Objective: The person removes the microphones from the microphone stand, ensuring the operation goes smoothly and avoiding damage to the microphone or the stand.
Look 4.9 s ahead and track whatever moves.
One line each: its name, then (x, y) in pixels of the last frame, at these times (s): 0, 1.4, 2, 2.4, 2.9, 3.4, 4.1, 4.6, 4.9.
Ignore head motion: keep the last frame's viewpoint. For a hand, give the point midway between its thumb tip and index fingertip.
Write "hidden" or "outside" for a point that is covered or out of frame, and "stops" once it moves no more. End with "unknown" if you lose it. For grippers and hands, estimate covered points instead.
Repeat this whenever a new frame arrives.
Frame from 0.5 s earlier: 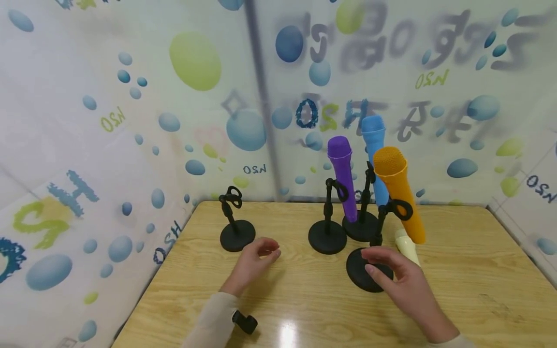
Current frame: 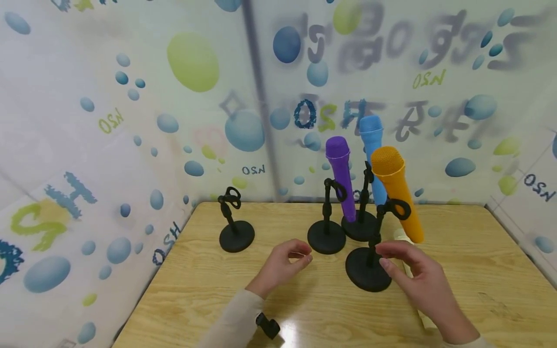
orange microphone: (399, 192) (399, 192) (397, 192) (397, 194) (393, 205) (388, 215) (380, 225) stops
black microphone stand: (375, 239) (375, 239) (375, 239) (375, 242) (370, 253) (366, 263) (360, 272) stops
left hand: (307, 254) (361, 252) (371, 249) (371, 253) (369, 262) (365, 272) (360, 282) stops
right hand: (375, 253) (415, 208) (397, 199) (397, 204) (394, 217) (389, 229) (384, 240) (382, 241) (379, 233)

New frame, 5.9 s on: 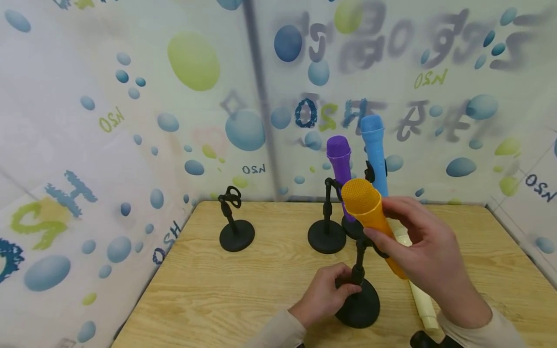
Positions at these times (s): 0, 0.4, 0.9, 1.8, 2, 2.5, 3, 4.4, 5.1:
orange microphone: (376, 225) (376, 226) (375, 223) (372, 221) (373, 219) (369, 212) (363, 203) (359, 190) (350, 177)
right hand: (365, 221) (364, 220) (363, 218) (362, 214) (361, 212) (358, 204) (351, 196) (347, 183) (336, 166)

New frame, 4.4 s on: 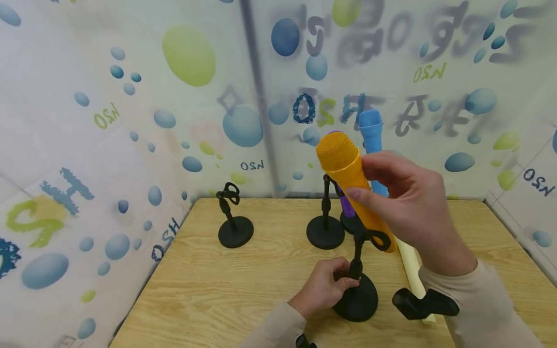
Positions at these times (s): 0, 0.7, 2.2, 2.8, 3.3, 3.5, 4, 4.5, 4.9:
orange microphone: (357, 187) (348, 173) (355, 163) (377, 184) (392, 197) (400, 205) (417, 221) (429, 236) (437, 251)
right hand: (345, 179) (334, 162) (342, 153) (362, 168) (380, 180) (389, 185) (406, 197) (418, 212) (429, 225)

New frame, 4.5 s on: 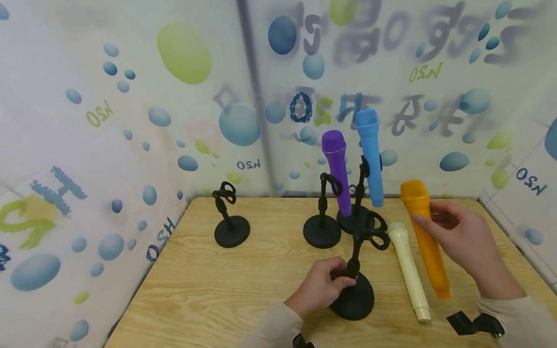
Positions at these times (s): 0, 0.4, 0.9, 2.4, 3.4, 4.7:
orange microphone: (425, 235) (433, 250) (434, 260) (429, 269) stops
right hand: (414, 211) (425, 224) (429, 231) (421, 245) (424, 246) (399, 246)

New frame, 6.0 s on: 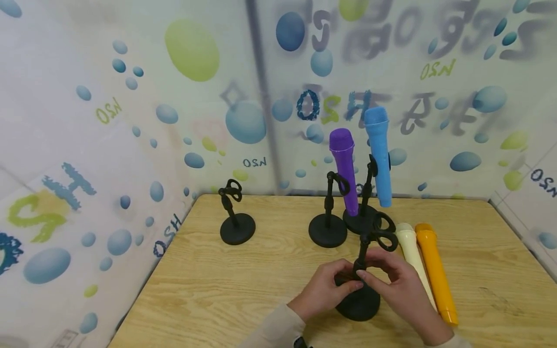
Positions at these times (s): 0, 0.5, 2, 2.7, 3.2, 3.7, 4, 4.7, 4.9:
black microphone stand: (359, 266) (360, 265) (361, 265) (360, 272) (360, 271) (356, 270) (344, 264) (309, 245) (301, 240)
left hand: (359, 279) (360, 278) (360, 278) (360, 278) (360, 277) (356, 277) (345, 271) (310, 253) (302, 247)
right hand: (357, 264) (353, 265) (354, 260) (354, 263) (355, 262) (358, 261) (355, 260) (335, 257) (327, 256)

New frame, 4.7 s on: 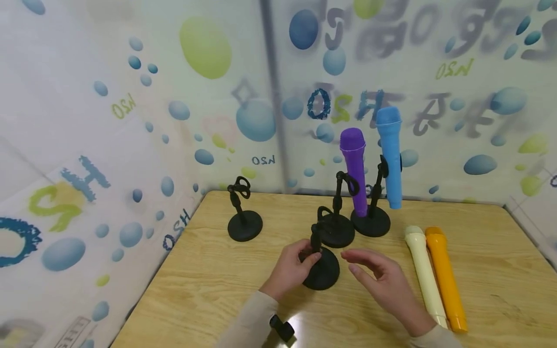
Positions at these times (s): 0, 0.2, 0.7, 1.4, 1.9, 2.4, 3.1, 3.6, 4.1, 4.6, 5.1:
black microphone stand: (317, 245) (309, 239) (293, 227) (280, 212) (274, 207) stops
left hand: (317, 253) (309, 246) (294, 234) (280, 221) (274, 217) (271, 216) (281, 228) (295, 226) (308, 224) (323, 218) (332, 214)
right hand: (342, 258) (334, 256) (316, 252) (310, 254) (308, 255) (309, 256) (324, 254) (351, 236) (373, 223) (377, 224) (376, 228)

